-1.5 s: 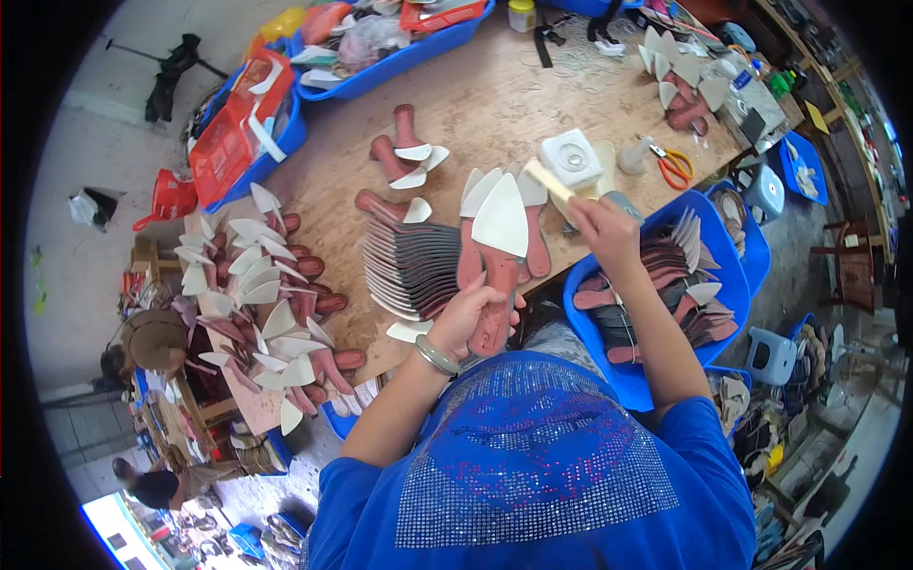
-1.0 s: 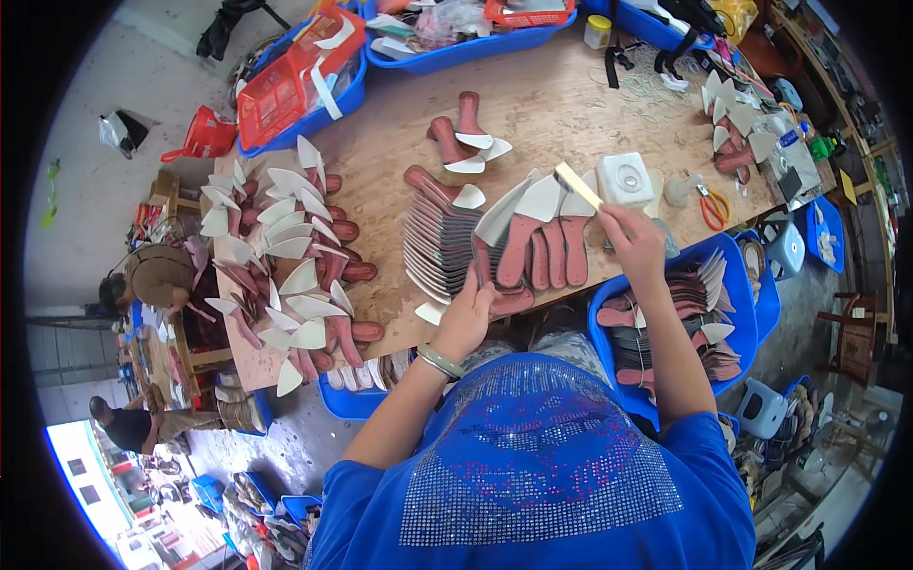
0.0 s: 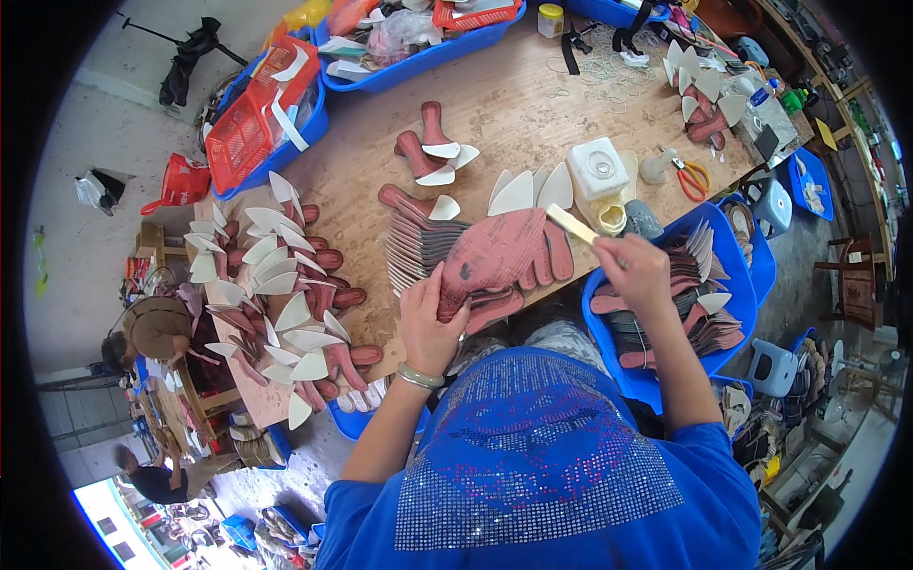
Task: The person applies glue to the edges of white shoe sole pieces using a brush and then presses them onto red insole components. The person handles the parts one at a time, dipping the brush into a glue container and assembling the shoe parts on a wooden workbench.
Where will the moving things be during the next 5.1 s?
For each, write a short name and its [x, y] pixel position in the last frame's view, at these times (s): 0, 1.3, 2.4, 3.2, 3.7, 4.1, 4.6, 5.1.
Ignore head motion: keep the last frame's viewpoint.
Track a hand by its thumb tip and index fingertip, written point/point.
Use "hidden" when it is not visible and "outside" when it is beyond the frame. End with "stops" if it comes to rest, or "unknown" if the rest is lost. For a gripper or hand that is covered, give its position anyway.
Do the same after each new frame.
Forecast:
pale yellow glue brush: [575, 227] [528, 222] [623, 225] [573, 229] [523, 245] [459, 305] [448, 257] [401, 294]
red insole with white toe: [488, 258] [469, 268] [527, 260] [501, 269] [452, 273] [419, 277] [385, 293] [367, 312]
left hand: [466, 304]/[442, 264] [450, 312]/[423, 279] [500, 309]/[478, 266] [480, 313]/[456, 275] [458, 315]/[419, 283] [442, 317]/[398, 292] [421, 326]/[374, 303] [409, 337]/[355, 316]
right hand: [603, 250]/[603, 242] [559, 257]/[565, 251] [633, 236]/[637, 241] [594, 246]/[596, 240] [556, 265]/[555, 256] [500, 318]/[493, 310] [484, 274]/[478, 265] [441, 302]/[432, 294]

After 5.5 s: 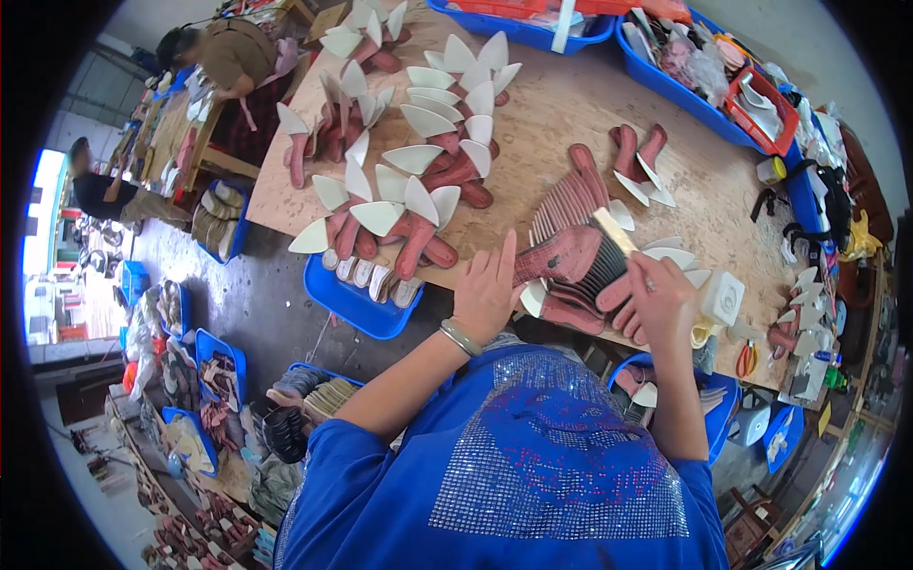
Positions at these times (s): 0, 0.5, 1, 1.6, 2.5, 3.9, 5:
pale yellow glue brush: [618, 235] [634, 226] [621, 224] [637, 237] [727, 294] [709, 370] [690, 329]
red insole with white toe: [555, 258] [409, 254] [403, 249] [414, 250] [390, 241] stops
red insole with white toe: [593, 185] [593, 185] [593, 185] [593, 185] [596, 189] [594, 139] [639, 302]
left hand: [524, 290]/[512, 230] [427, 277]/[419, 263] [422, 253]/[418, 255] [434, 252]/[430, 257] [596, 183]/[604, 170] [571, 110]/[595, 100] [651, 310]/[656, 335]
right hand: [633, 268]/[633, 262] [656, 261]/[657, 252] [644, 260]/[647, 251] [657, 273]/[659, 263] [727, 330]/[728, 322] [706, 390]/[706, 389] [688, 360]/[693, 355]

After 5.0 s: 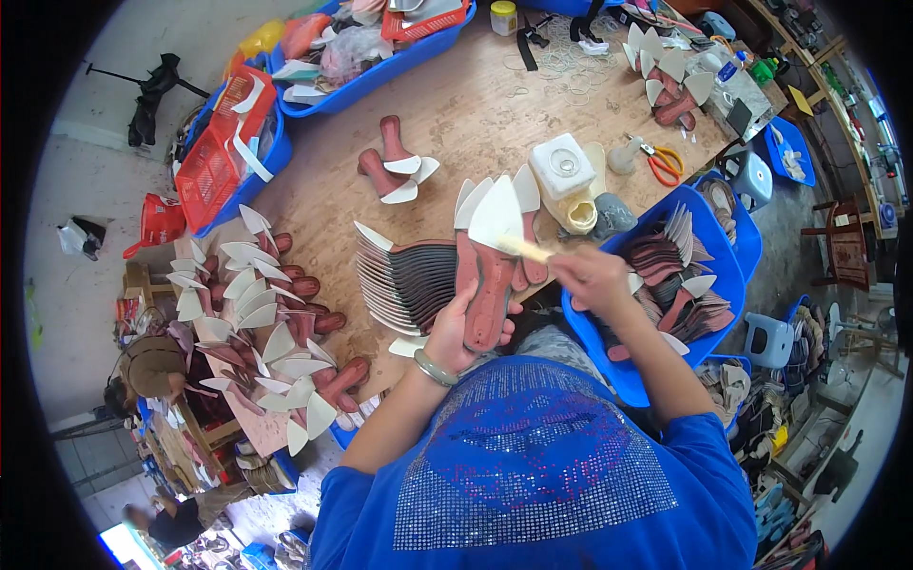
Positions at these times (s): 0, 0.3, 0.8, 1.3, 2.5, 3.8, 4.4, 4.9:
pale yellow glue brush: [526, 249] [531, 184] [554, 170] [445, 253] [594, 224] [489, 233] [429, 236] [407, 238]
red insole with white toe: [492, 262] [478, 266] [437, 281] [400, 308] [459, 276] [432, 285] [401, 302] [379, 324]
left hand: [470, 281]/[507, 286] [457, 283]/[494, 289] [411, 307]/[456, 302] [382, 337]/[432, 329] [449, 329]/[417, 295] [415, 335]/[385, 307] [398, 355]/[362, 336] [386, 371]/[342, 359]
right hand: [557, 270]/[556, 262] [555, 214]/[551, 206] [579, 192]/[580, 184] [499, 263]/[488, 258] [605, 239]/[611, 239] [511, 249]/[514, 241] [465, 254]/[469, 244] [436, 239]/[436, 230]

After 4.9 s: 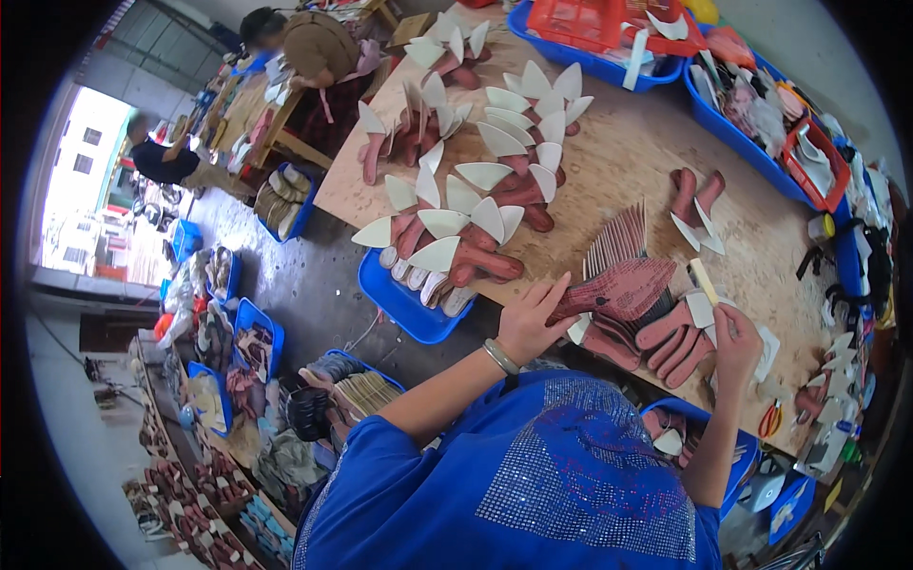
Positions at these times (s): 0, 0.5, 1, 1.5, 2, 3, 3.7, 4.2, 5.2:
pale yellow glue brush: [705, 284] [700, 277] [686, 264] [670, 253] [663, 256] [747, 316] [730, 448] [717, 443] [719, 441]
red insole with white toe: [616, 291] [541, 231] [477, 217] [394, 225] [418, 227] [414, 211] stops
red insole with white toe: [706, 199] [706, 199] [706, 199] [706, 199] [706, 199] [706, 199] [706, 199] [706, 199] [725, 180]
left hand: [573, 319]/[568, 274] [513, 280]/[501, 263] [465, 250]/[463, 240] [397, 236]/[397, 234] [420, 242]/[419, 241] [381, 206]/[375, 203] [686, 199]/[701, 195] [676, 183]/[685, 186] [725, 186]/[711, 182]
right hand: [719, 312]/[721, 307] [717, 308]/[717, 303] [702, 291]/[701, 287] [687, 280]/[688, 276] [679, 283]/[681, 280] [750, 349]/[748, 343] [719, 472]/[719, 466] [709, 466]/[707, 461] [709, 465]/[708, 460]

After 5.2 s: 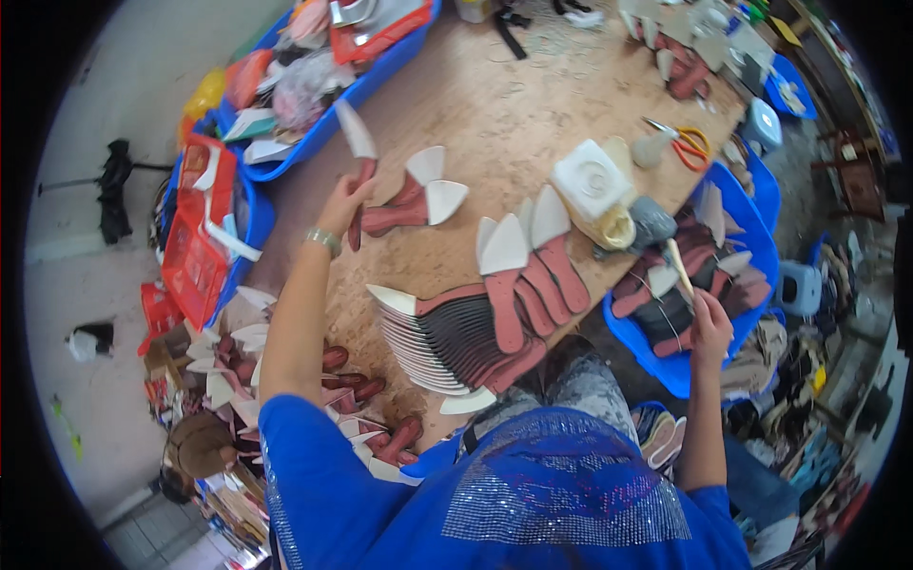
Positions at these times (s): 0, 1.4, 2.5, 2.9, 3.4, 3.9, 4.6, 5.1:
pale yellow glue brush: [680, 269] [634, 259] [615, 227] [535, 343] [524, 329] [544, 332] [592, 273] [540, 347]
red insole with white toe: [364, 174] [553, 322] [528, 361] [533, 364] [520, 365] [513, 368] [511, 374] [503, 359]
left hand: [369, 178]/[368, 185] [564, 363]/[563, 327] [538, 403]/[547, 364] [543, 406]/[546, 363] [532, 411]/[528, 362] [525, 413]/[526, 370] [516, 412]/[532, 375] [500, 391]/[522, 363]
right hand: [699, 299]/[694, 293] [655, 276]/[652, 270] [635, 252]/[638, 243] [582, 358]/[576, 350] [562, 353]/[559, 343] [575, 359]/[571, 350] [611, 307]/[613, 299] [592, 349]/[590, 344]

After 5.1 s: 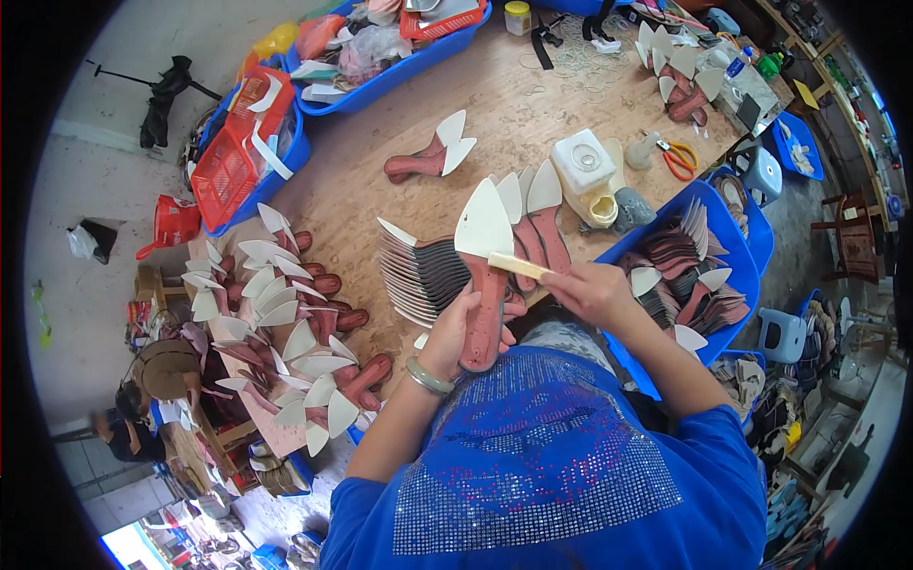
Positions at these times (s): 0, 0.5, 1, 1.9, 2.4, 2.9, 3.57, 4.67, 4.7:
pale yellow glue brush: [519, 265] [622, 216] [612, 210] [566, 213] [517, 222] [524, 231] [454, 243] [416, 234] [409, 234]
red insole with white toe: [485, 268] [466, 247] [494, 254] [472, 258] [463, 272] [447, 278] [414, 308] [343, 392] [344, 392]
left hand: [477, 291]/[501, 280] [470, 291]/[441, 257] [482, 307]/[443, 264] [458, 309]/[430, 274] [444, 317]/[419, 290] [437, 328]/[404, 306] [419, 356]/[378, 341] [361, 394]/[352, 388] [361, 395]/[352, 389]
right hand: [565, 275]/[564, 269] [635, 226]/[637, 224] [622, 220]/[626, 221] [591, 230]/[592, 223] [544, 246]/[548, 240] [548, 238]/[550, 231] [489, 245]/[488, 238] [451, 223]/[442, 226] [445, 222]/[436, 225]

